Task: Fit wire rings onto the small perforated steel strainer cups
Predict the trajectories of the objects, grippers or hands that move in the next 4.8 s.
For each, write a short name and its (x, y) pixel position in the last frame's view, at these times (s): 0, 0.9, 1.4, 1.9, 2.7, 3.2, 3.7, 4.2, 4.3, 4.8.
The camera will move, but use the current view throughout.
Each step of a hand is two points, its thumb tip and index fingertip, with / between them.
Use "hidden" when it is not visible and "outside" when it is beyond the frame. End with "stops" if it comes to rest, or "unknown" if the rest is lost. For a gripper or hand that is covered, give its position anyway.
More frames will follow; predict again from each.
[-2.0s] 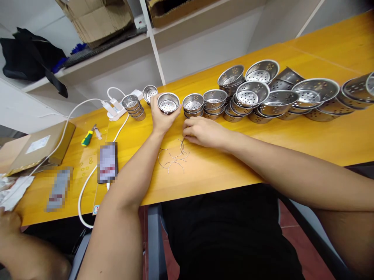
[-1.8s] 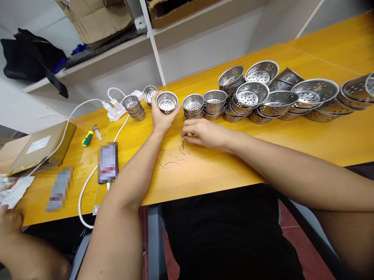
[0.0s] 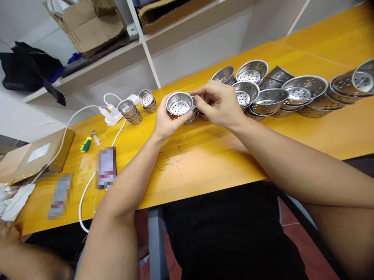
small perforated steel strainer cup: (180, 105) (185, 108) (180, 107) (182, 109) (178, 104) (185, 97) (183, 99) (184, 87) stops
thin curved wire ring: (192, 95) (189, 100) (188, 104) (188, 103) hidden hidden hidden hidden hidden hidden
left hand: (190, 116)/(179, 92) (198, 121)/(182, 95) (192, 121)/(183, 96) (194, 119)/(184, 96) (192, 114)/(176, 89) (192, 117)/(176, 92) (188, 113)/(176, 100) (189, 118)/(183, 110) (187, 119)/(182, 108) (164, 115)/(160, 107)
right hand: (190, 98)/(186, 99) (186, 100)/(184, 99) (187, 116)/(189, 112) (186, 118)/(192, 113) (181, 120)/(180, 110) (184, 112)/(182, 104) (185, 110)/(181, 98) (180, 121)/(175, 122) (181, 122)/(176, 122) (179, 128)/(176, 128)

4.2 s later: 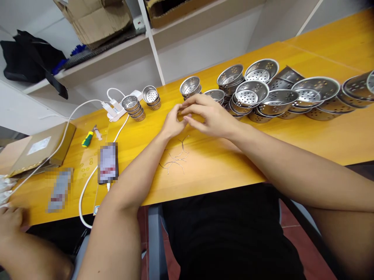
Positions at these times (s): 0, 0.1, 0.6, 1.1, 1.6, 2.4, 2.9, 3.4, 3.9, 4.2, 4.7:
small perforated steel strainer cup: (150, 95) (150, 95) (150, 95) (151, 91) (180, 108) (184, 115) (184, 115) (184, 115) (184, 115) (184, 115) hidden
small perforated steel strainer cup: hidden hidden hidden (158, 100) (158, 100) (157, 99) (162, 103) (165, 101) (172, 101) (175, 106) (182, 109)
small perforated steel strainer cup: hidden hidden hidden hidden (158, 107) (165, 108) (170, 109) (174, 113) hidden hidden hidden
thin curved wire ring: (183, 143) (183, 143) (183, 143) (183, 143) (183, 143) (183, 143) (183, 143) (183, 147) (189, 132) (192, 108) (193, 97)
left hand: (193, 116)/(188, 108) (191, 117)/(187, 105) (167, 112)/(163, 103) (160, 102)/(159, 98) (183, 114)/(178, 106) (167, 112)/(160, 103) (170, 107)/(156, 99) (173, 106)/(156, 92) (185, 109)/(166, 89) (188, 111)/(171, 95) (194, 115)/(181, 98)
right hand: (185, 118)/(179, 119) (186, 119)/(180, 120) (183, 126)/(180, 125) (183, 130)/(181, 129) (185, 128)/(181, 122) (186, 139)/(183, 134) (186, 139)/(182, 134) (185, 145)/(187, 148) (183, 128)/(182, 127) (187, 110)/(190, 109) (190, 101)/(194, 101)

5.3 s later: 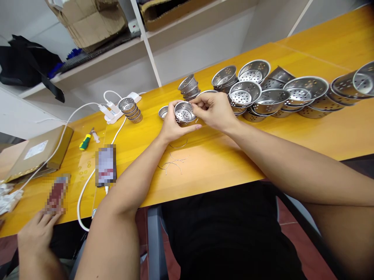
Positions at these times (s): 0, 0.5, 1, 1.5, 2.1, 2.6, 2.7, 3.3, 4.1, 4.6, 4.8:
small perforated steel strainer cup: hidden hidden hidden hidden hidden hidden hidden (181, 112) (168, 115) stops
small perforated steel strainer cup: (185, 113) (182, 112) (183, 113) (181, 112) (180, 108) (182, 109) (184, 111) (188, 129) (184, 114) stops
small perforated steel strainer cup: (164, 113) (164, 113) (164, 113) (164, 113) (164, 113) (164, 113) (164, 113) (169, 108) (160, 106) (155, 108) (155, 108)
left hand: (198, 129)/(183, 103) (192, 122)/(182, 103) (195, 122)/(185, 104) (194, 120)/(182, 103) (192, 119)/(178, 96) (193, 121)/(181, 98) (192, 123)/(184, 101) (183, 124)/(175, 108) (175, 118)/(170, 109) (175, 120)/(168, 108) (176, 120)/(167, 110)
right hand: (187, 108)/(187, 108) (184, 110)/(185, 110) (184, 116)/(191, 111) (181, 113)/(187, 107) (182, 121)/(177, 114) (183, 120)/(179, 108) (185, 120)/(182, 114) (192, 135)/(196, 136) (186, 129)/(182, 125) (195, 147)/(194, 151) (202, 151)/(200, 154)

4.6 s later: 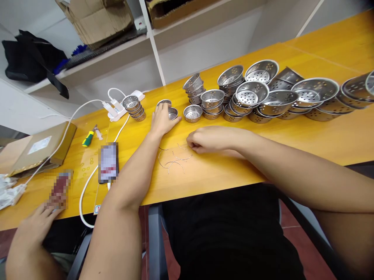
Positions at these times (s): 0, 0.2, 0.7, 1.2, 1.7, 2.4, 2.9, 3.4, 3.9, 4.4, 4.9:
small perforated steel strainer cup: (172, 114) (172, 115) (171, 108) (173, 104) (175, 106) (176, 108) (182, 107) (188, 110) stops
thin curved wire ring: (187, 145) (190, 144) (186, 139) (183, 120) (188, 109) (198, 98) (196, 102) (197, 102) (193, 106) stops
left hand: (178, 119)/(172, 107) (179, 119)/(171, 108) (182, 112)/(172, 100) (190, 108)/(169, 90) (188, 108)/(174, 96) (189, 111)/(178, 94) (193, 114)/(180, 96) (201, 122)/(189, 101) (201, 122)/(191, 104) stops
right hand: (198, 147)/(197, 151) (205, 151)/(204, 154) (198, 147)/(198, 148) (184, 126)/(186, 125) (186, 115)/(189, 112) (191, 101)/(194, 100) (193, 104)/(195, 103) (194, 106)/(192, 105) (189, 107)/(189, 108) (191, 116)/(196, 111) (187, 112)/(189, 106)

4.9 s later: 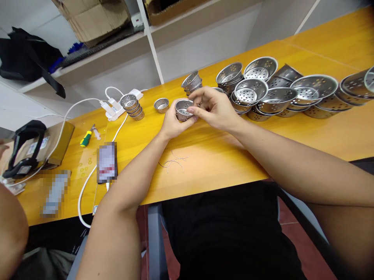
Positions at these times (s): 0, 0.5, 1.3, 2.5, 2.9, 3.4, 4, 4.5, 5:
small perforated steel strainer cup: (185, 110) (182, 107) (181, 115) (191, 103) stops
thin curved wire ring: hidden hidden hidden (173, 162) (173, 162) (173, 162) (187, 160) (182, 158) (178, 157)
left hand: (198, 118)/(189, 103) (193, 115)/(183, 97) (182, 105)/(178, 100) (165, 107)/(159, 93) (140, 103)/(118, 92) (140, 103)/(126, 96) (140, 98)/(124, 95) stops
right hand: (185, 111)/(188, 105) (185, 113)/(182, 112) (191, 103)/(183, 105) (188, 115)/(185, 110) (186, 116)/(183, 112) (180, 154)/(181, 150) (193, 153)/(190, 154) (187, 156)/(180, 150) (184, 148)/(186, 152)

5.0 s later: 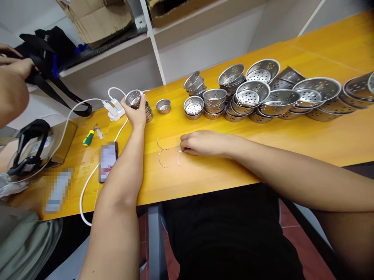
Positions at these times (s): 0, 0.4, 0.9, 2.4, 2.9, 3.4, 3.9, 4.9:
small perforated steel strainer cup: (133, 99) (134, 87) (187, 112) stops
thin curved wire ring: (179, 157) (181, 156) (180, 154) (195, 102) (195, 101) (195, 102) (194, 104) (193, 108)
left hand: (141, 97)/(128, 94) (147, 88)/(123, 79) (198, 122)/(186, 102) (197, 118)/(185, 99) (202, 123)/(186, 99) (201, 122)/(186, 100) (199, 122)/(188, 100) (198, 120)/(189, 103)
right hand: (186, 149)/(187, 153) (185, 147)/(184, 149) (189, 148)/(189, 151) (194, 108)/(190, 105) (193, 105)/(191, 105) (194, 106)/(191, 104) (191, 103)/(193, 107) (188, 122)/(196, 113)

